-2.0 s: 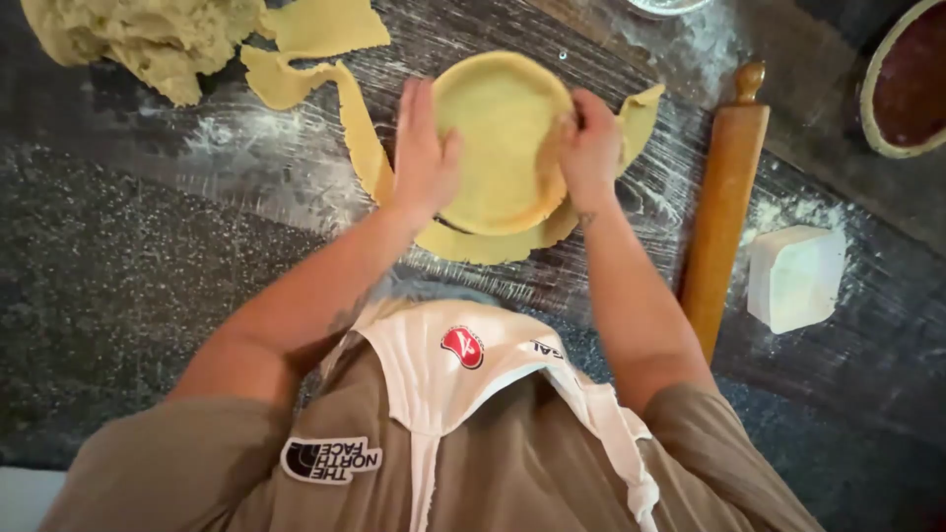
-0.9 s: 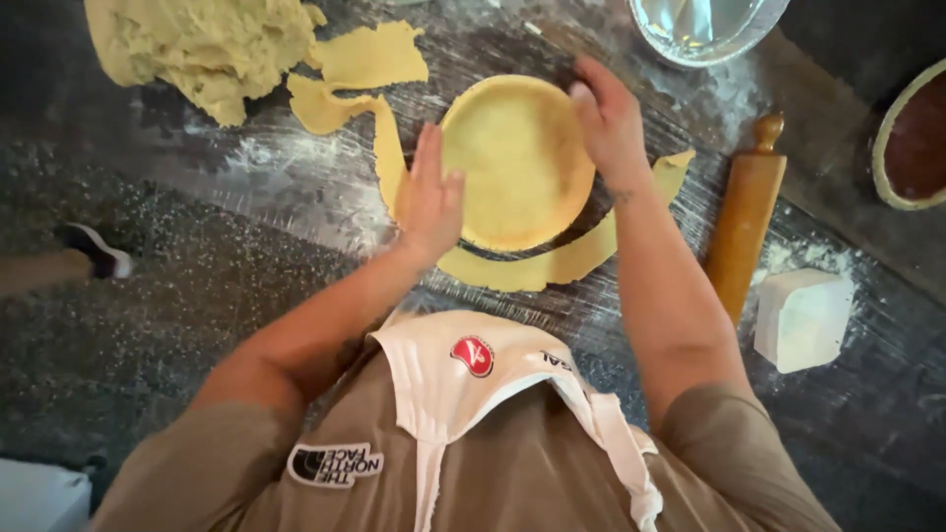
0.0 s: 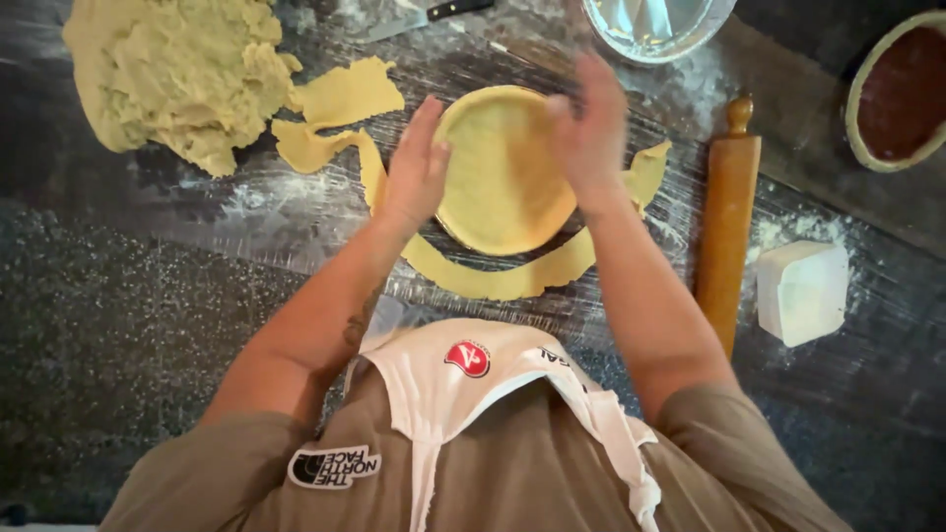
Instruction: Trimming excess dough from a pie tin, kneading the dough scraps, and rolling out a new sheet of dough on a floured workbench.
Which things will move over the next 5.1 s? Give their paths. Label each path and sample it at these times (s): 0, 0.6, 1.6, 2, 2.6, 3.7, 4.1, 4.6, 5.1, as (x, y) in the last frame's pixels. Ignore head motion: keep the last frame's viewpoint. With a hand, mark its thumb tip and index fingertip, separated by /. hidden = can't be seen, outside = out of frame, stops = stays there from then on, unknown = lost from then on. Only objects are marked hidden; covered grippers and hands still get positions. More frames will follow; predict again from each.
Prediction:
dough-lined pie tin: (503, 170) (521, 186) (861, 351) outside hidden hidden hidden hidden hidden
long curved dough strip: (495, 284) (495, 284) (495, 284) (495, 284) (495, 284) (495, 284) (495, 284) (449, 291) (441, 288)
small batch of dough scraps: (340, 103) (340, 103) (340, 103) (340, 103) (340, 103) (331, 149) (358, 134) (398, 144) (375, 111)
left hand: (443, 143)/(438, 103) (477, 152)/(479, 105) (548, 318)/(554, 315) (466, 358)/(468, 345) (185, 157)/(144, 97) (169, 129)/(145, 65) (295, 203)/(281, 172) (404, 176)/(382, 166) (371, 128)/(351, 107)
right hand: (561, 100)/(580, 54) (600, 184)/(548, 174) (910, 404)/(927, 350) (919, 261)/(903, 254) (248, 157)/(235, 80) (329, 176)/(330, 149) (542, 171)/(568, 149) (424, 180)/(428, 155) (390, 161)/(399, 83)

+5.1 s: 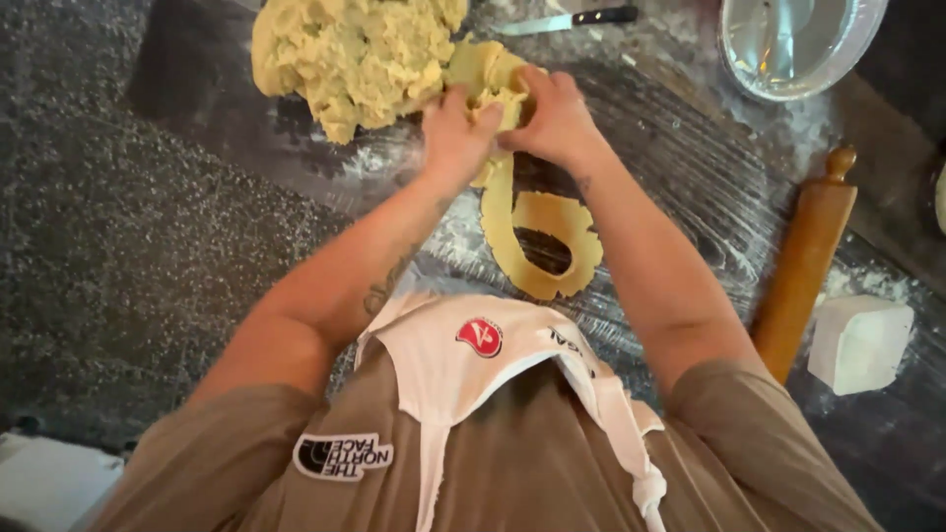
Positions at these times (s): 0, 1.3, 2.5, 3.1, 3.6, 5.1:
small batch of dough scraps: (497, 92) (646, 196) (679, 203) (657, 174) (653, 186) (631, 205)
left hand: (493, 106)/(467, 85) (611, 238)/(636, 194) (628, 241)/(658, 195) (632, 181)/(619, 145) (622, 149)/(633, 124) (630, 248)/(642, 206)
right hand: (499, 142)/(520, 69) (626, 222)/(656, 188) (701, 208)/(709, 188) (663, 110)/(660, 120) (608, 214)/(631, 181) (597, 213)/(609, 190)

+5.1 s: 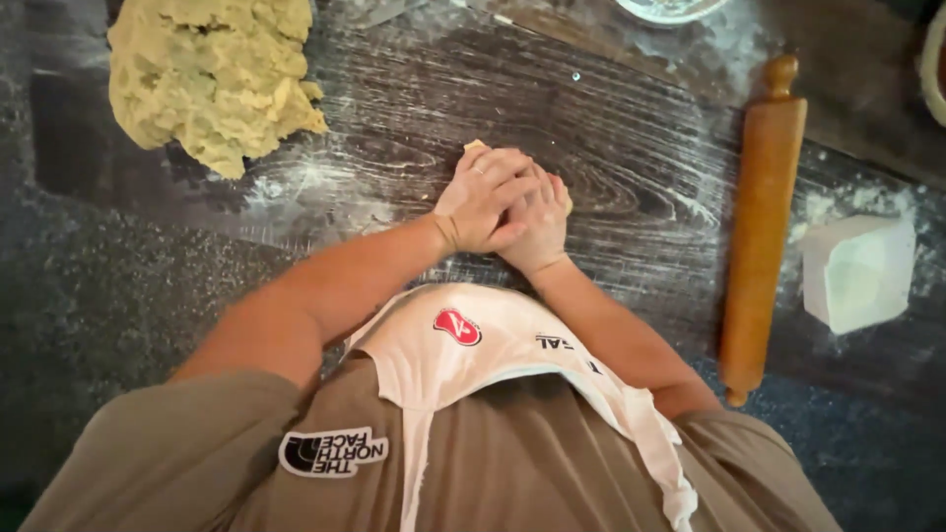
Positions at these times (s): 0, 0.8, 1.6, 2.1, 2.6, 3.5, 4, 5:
small batch of dough scraps: (510, 189) (479, 172) (479, 172) (501, 185) (530, 165) (565, 190) (529, 194) (494, 200)
left hand: (530, 230)/(539, 183) (377, 112)/(306, 20) (306, 71)/outside (300, 90)/outside (568, 217)/(579, 181) (546, 209)/(543, 148) (544, 165)/(554, 147) (501, 178)/(490, 172)
right hand: (499, 198)/(505, 171) (480, 159)/(497, 82) (295, 37)/outside (488, 213)/(513, 189) (629, 257)/(629, 246) (550, 195)/(587, 149) (549, 177)/(558, 162) (531, 172)/(520, 172)

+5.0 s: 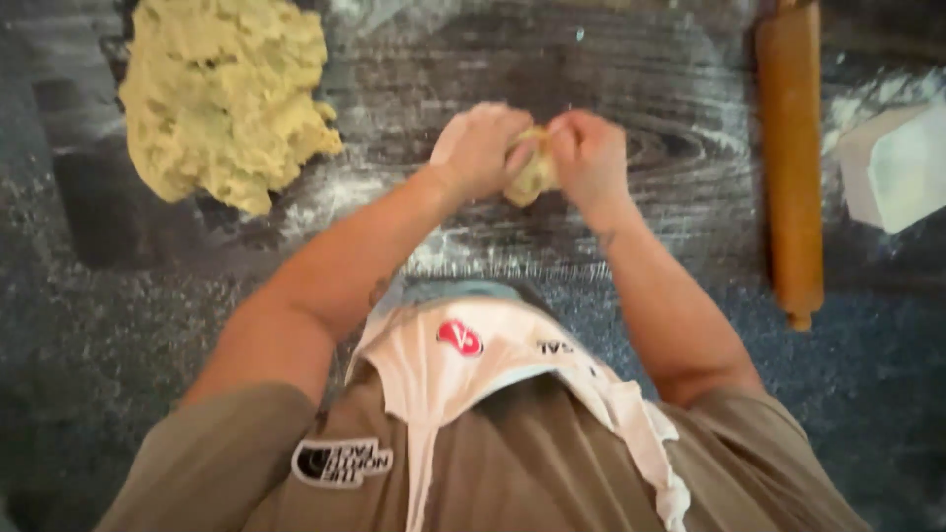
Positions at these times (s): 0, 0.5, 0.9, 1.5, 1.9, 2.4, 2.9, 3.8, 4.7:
small batch of dough scraps: (532, 166) (460, 163) (569, 116) (570, 118) (573, 120) (560, 154) (546, 196) (553, 114) (536, 159)
left hand: (532, 145)/(518, 142) (448, 146)/(444, 130) (557, 139)/(562, 113) (597, 91)/(584, 80) (590, 179)/(595, 109) (569, 158)/(564, 128) (529, 280)/(545, 216) (636, 53)/outside (543, 245)/(565, 174)
right hand: (562, 130)/(549, 134) (463, 131)/(460, 123) (582, 131)/(576, 109) (596, 84)/(580, 75) (568, 165)/(593, 115) (565, 144)/(564, 140) (526, 266)/(548, 222) (591, 61)/(634, 17) (548, 221)/(583, 160)

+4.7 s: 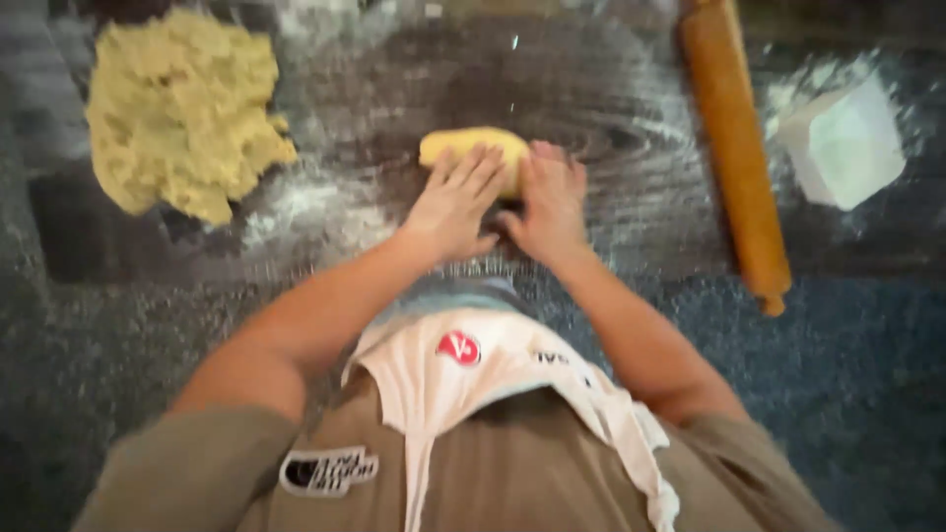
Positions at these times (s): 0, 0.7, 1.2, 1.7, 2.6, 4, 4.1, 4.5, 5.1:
small batch of dough scraps: (476, 158) (495, 171) (511, 191) (417, 188) (448, 235) (523, 156) (525, 154) (537, 173) (485, 225)
left hand: (494, 241)/(506, 172) (478, 189)/(456, 149) (511, 183)/(501, 128) (417, 175)/(401, 155) (427, 216)/(429, 193) (535, 205)/(543, 149) (534, 204)/(542, 148) (580, 149)/(540, 123) (485, 225)/(459, 208)
right hand: (500, 220)/(523, 157) (513, 191)/(537, 152) (524, 187)/(559, 153) (800, 170)/(809, 158) (565, 193)/(560, 169) (526, 204)/(534, 156) (527, 205)/(533, 155) (851, 135)/(842, 137) (867, 136)/(850, 116)

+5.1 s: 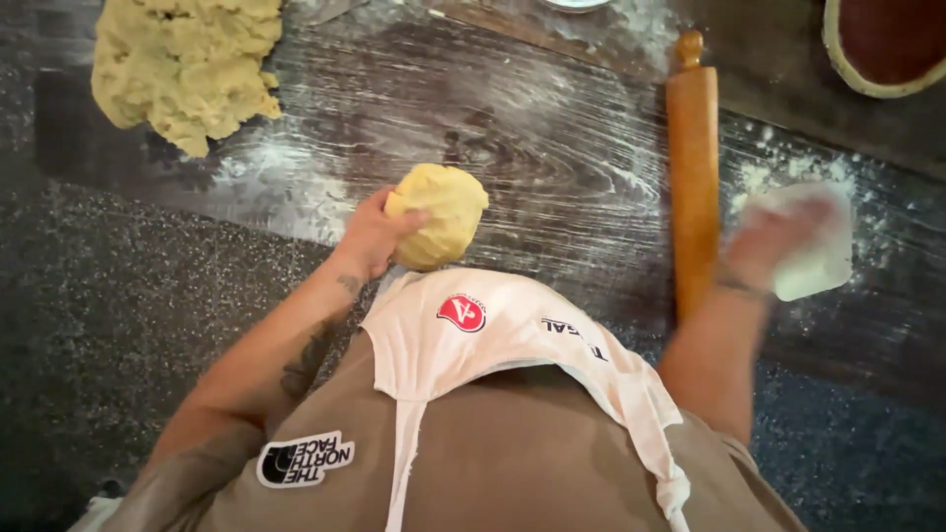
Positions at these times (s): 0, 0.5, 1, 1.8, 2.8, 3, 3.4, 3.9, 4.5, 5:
small batch of dough scraps: (436, 216) (479, 174) (503, 158) (498, 153) stops
wooden rolling pin: (693, 199) (693, 199) (693, 199) (693, 199) (693, 199) (693, 199) (693, 199) (691, 189) (489, 144) (492, 169)
left hand: (431, 215)/(416, 194) (443, 182)/(428, 159) (496, 241)/(508, 152) (527, 201)/(555, 176) (465, 151)/(477, 124) (348, 163)/(354, 151) (322, 214)/(330, 209) (459, 195)/(467, 179) (334, 102)/(340, 104) (326, 93)/(320, 122)
right hand: (805, 227)/(802, 205) (524, 176)/(537, 160) (501, 239)/(517, 154) (771, 243)/(781, 226) (763, 256)/(772, 246) (546, 181)/(546, 161) (505, 119)/(503, 129) (660, 213)/(715, 176) (641, 155)/(642, 158) (675, 162)/(670, 175)

